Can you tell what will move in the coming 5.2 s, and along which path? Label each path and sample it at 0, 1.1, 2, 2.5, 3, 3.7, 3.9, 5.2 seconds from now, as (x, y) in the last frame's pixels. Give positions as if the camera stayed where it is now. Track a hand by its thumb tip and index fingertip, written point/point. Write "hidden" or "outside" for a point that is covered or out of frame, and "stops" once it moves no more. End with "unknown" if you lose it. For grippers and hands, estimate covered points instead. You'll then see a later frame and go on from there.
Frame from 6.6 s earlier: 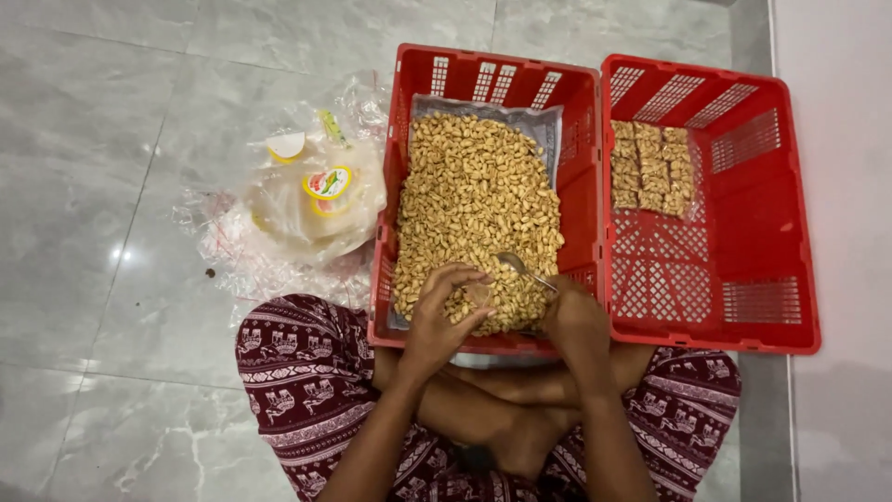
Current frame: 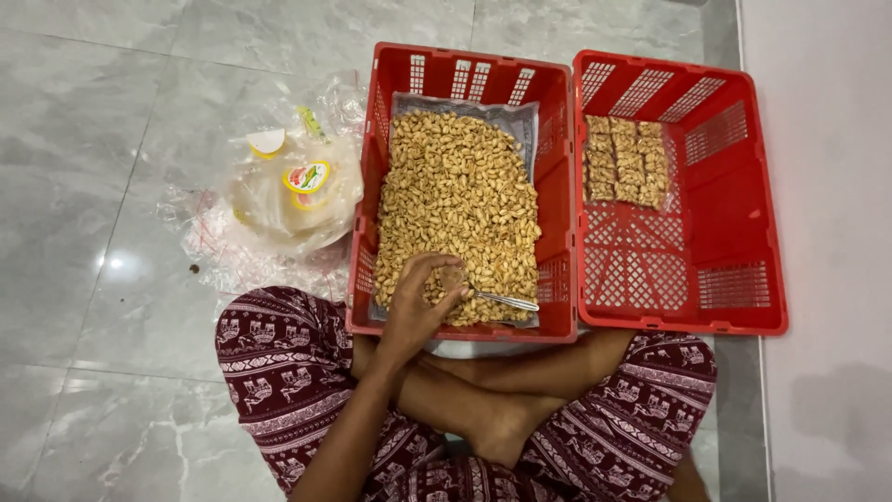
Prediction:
metal spoon: (498, 297) (506, 280) (490, 267) (503, 295) (505, 286) (532, 261) (525, 257) (495, 259)

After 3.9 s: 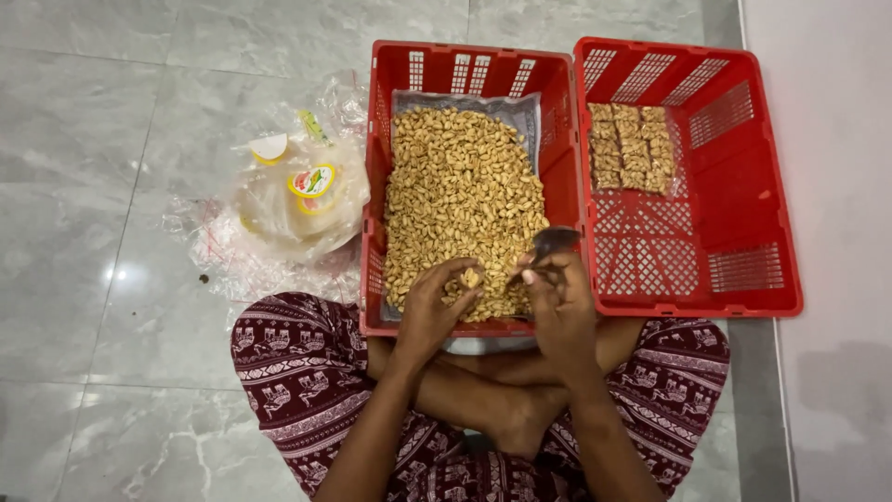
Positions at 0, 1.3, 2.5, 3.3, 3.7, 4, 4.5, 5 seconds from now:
metal spoon: (537, 257) (505, 259) (506, 294) (520, 280) (515, 272) (496, 275) (514, 287) (512, 290)
small clear plastic packet of nuts: (467, 282) (467, 284) (443, 274) (457, 275) (464, 272) (458, 283) (438, 277) (444, 275)
left hand: (480, 296)/(473, 264) (476, 294)/(475, 260) (431, 262)/(434, 227) (461, 275)/(432, 224) (469, 285)/(442, 230) (470, 286)/(436, 229) (439, 265)/(399, 221) (453, 286)/(416, 220)
right hand: (531, 272)/(534, 262) (496, 272)/(500, 263) (515, 305)/(509, 300) (535, 296)/(527, 286) (534, 293)/(528, 278) (524, 294)/(516, 284) (527, 306)/(520, 295) (528, 311)/(510, 295)

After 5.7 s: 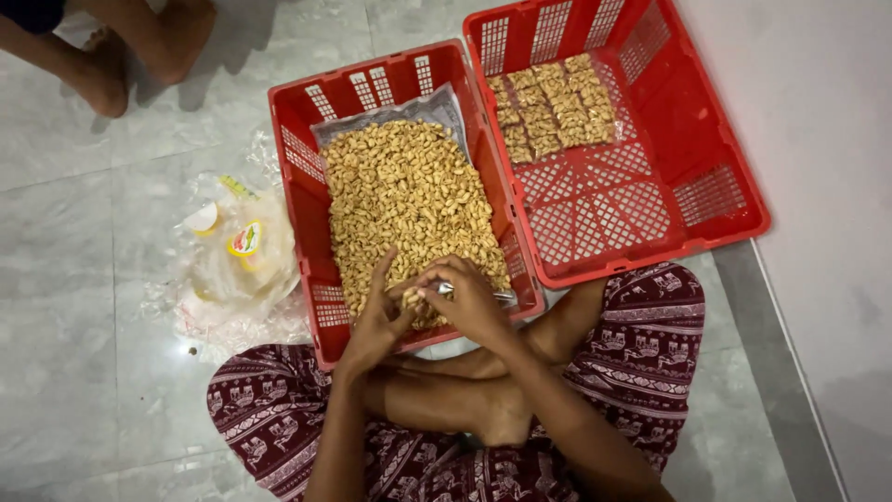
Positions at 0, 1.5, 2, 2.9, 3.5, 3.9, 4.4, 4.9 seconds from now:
metal spoon: (467, 290) (444, 260) (421, 279) (467, 293) stops
left hand: (416, 310)/(389, 248) (415, 299)/(382, 251) (411, 293)/(362, 242) (416, 312)/(375, 259) (407, 292)/(407, 292) (402, 289)/(404, 279) (405, 292)/(405, 293) (406, 294)/(405, 298)
right hand: (424, 295)/(422, 285) (478, 275)/(472, 262) (459, 288)/(451, 277) (419, 303)/(419, 295) (417, 291)/(416, 286) (422, 287)/(420, 286) (420, 298)/(417, 288) (420, 302)/(418, 290)

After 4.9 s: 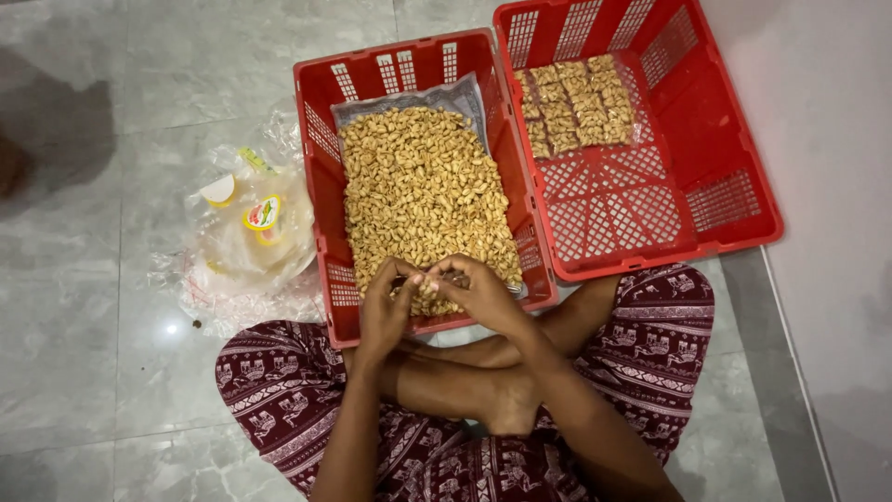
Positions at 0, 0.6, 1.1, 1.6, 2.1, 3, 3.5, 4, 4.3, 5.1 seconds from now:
right hand: (436, 287)/(433, 275) (441, 285)/(439, 276) (438, 283)/(436, 285) (448, 273)/(444, 280) (445, 275)/(442, 270) (445, 273)/(445, 269) (445, 272)/(446, 270) (442, 274)/(444, 266) (442, 273)/(442, 269) (449, 263)/(449, 264)

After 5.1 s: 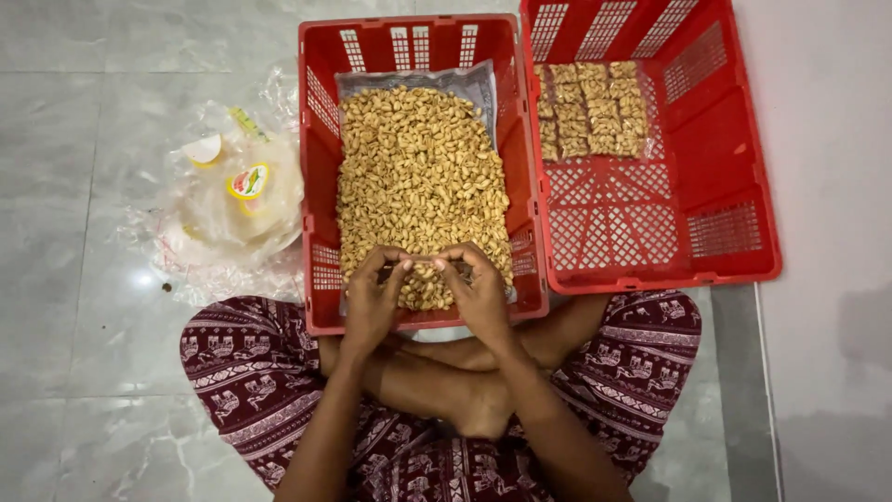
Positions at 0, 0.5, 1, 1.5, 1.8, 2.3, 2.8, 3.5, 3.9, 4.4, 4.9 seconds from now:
left hand: (410, 265)/(410, 262) (419, 272)/(418, 266) (419, 271)/(419, 270) (419, 269)/(416, 262) (416, 268)/(416, 267) (415, 273)/(415, 252) (426, 279)/(420, 259) (427, 274)/(428, 284) (424, 270)/(425, 280) (426, 271)/(427, 250) (423, 267)/(424, 259)
right hand: (438, 261)/(438, 261) (430, 269)/(428, 265) (428, 271)/(426, 268) (436, 265)/(436, 263) (429, 270)/(429, 266) (437, 259)/(441, 250) (438, 270)/(440, 250) (432, 267)/(433, 253) (429, 277)/(433, 258) (442, 259)/(443, 248) (440, 261)/(439, 255)

